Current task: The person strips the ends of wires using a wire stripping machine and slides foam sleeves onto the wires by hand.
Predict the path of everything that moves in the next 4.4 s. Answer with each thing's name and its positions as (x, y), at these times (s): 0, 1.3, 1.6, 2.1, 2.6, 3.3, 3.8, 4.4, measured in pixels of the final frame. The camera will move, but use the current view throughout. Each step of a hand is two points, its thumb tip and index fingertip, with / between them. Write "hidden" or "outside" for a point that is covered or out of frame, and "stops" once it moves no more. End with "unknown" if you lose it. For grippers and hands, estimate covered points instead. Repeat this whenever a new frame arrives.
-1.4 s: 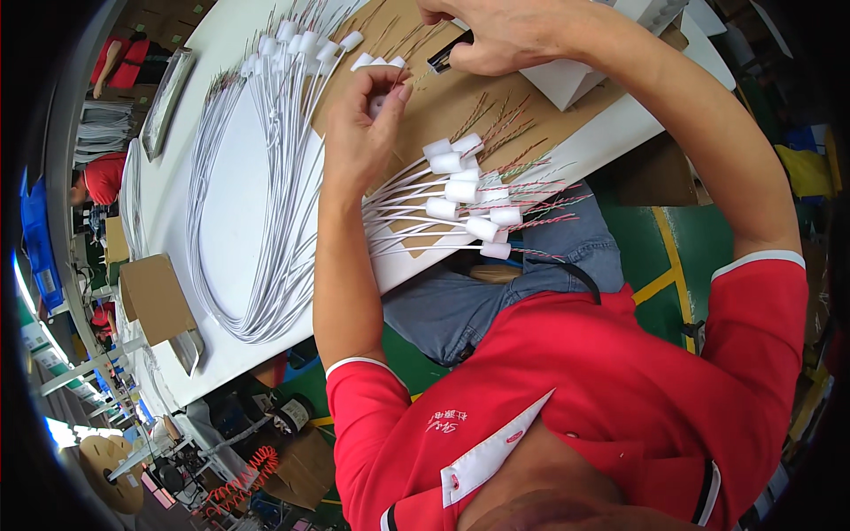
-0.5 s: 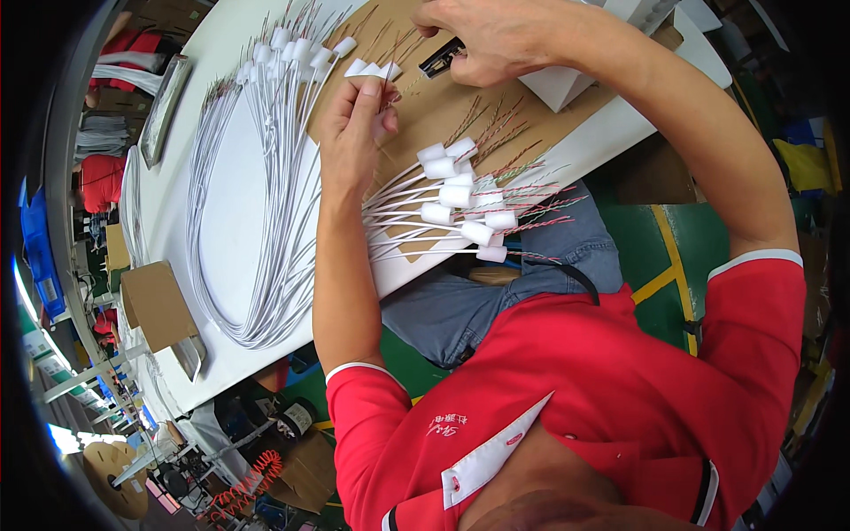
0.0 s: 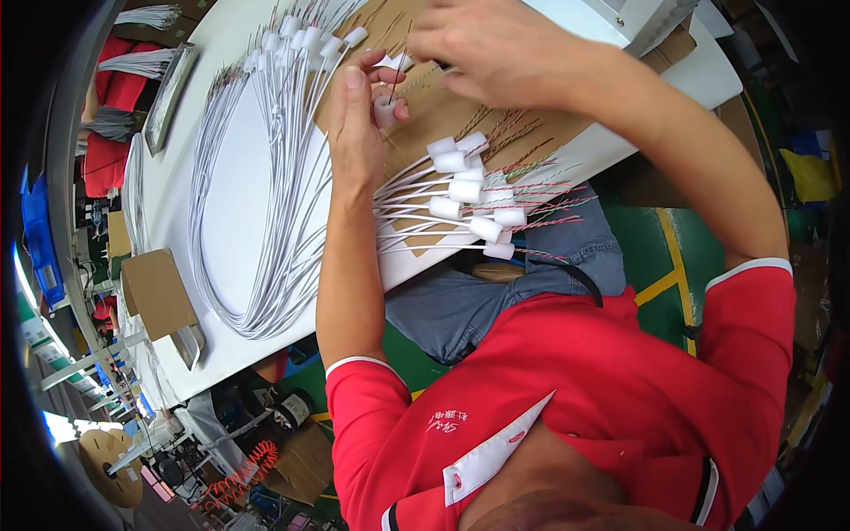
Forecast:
white cable with foam sleeve: (384, 113) (382, 104) (388, 103) (395, 115) (398, 110) (396, 111) (401, 109) (394, 115)
left hand: (348, 69)/(384, 56) (404, 78)/(399, 71) (414, 76)/(409, 72) (418, 90)/(418, 80) (419, 88)/(419, 79) (421, 88)/(418, 78) (427, 84)/(422, 75) (418, 107)/(407, 88)
right hand: (453, 78)/(439, 53) (455, 43)/(456, 31) (487, 29)/(487, 25) (482, 28)/(481, 22) unknown

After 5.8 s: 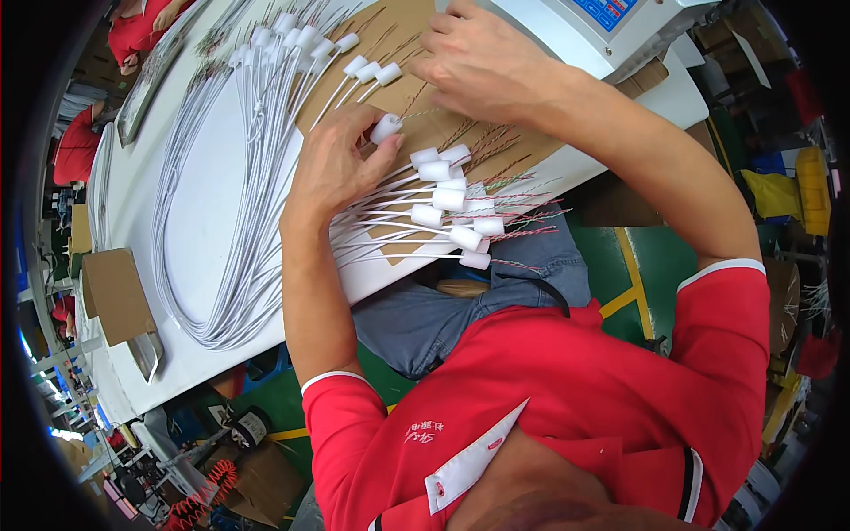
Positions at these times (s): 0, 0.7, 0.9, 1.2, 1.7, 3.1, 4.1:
white cable with foam sleeve: (385, 129) (392, 125) (391, 125) (384, 125) (447, 185) (424, 156) (424, 156)
white cable with foam sleeve: (388, 74) (388, 74) (388, 74) (388, 74) (388, 74) (408, 113) (401, 119)
left hand: (395, 139)/(380, 124) (398, 138)/(383, 122) (398, 137)/(381, 123) (393, 140)/(377, 124) (450, 213)/(439, 177) (415, 120)/(404, 77) (423, 125)/(407, 91)
right hand: (450, 80)/(449, 72) (446, 73)/(444, 68) (461, 69)/(459, 60) (484, 49)/(484, 43) (462, 96)/(444, 73) (432, 107)/(423, 98) (474, 56)/(457, 64)

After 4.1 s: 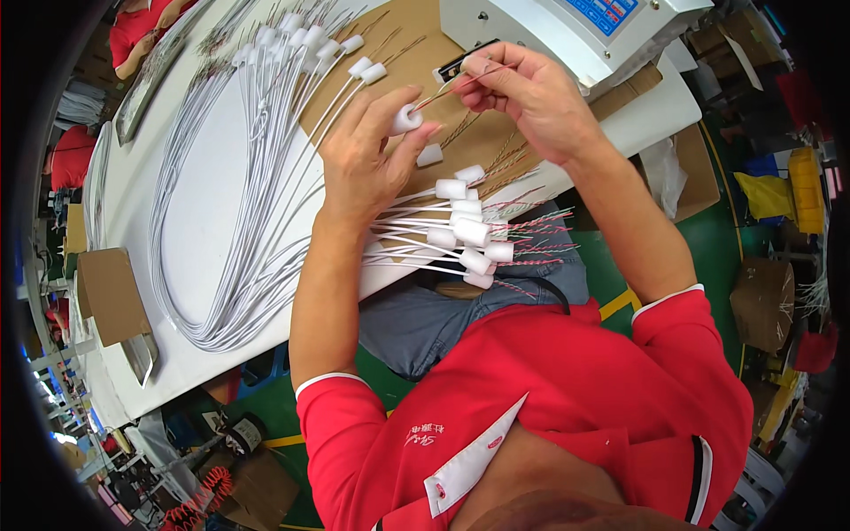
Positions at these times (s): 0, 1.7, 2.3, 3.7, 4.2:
white cable with foam sleeve: (405, 119) (386, 118) (398, 120) (380, 124) (381, 123)
left hand: (429, 124)/(414, 90) (430, 99)/(418, 92) (414, 101)/(408, 88) stops
right hand: (479, 58)/(463, 65) (456, 72)/(448, 79) (411, 102)/(410, 61) (481, 61)/(476, 56) (486, 60)/(477, 44)

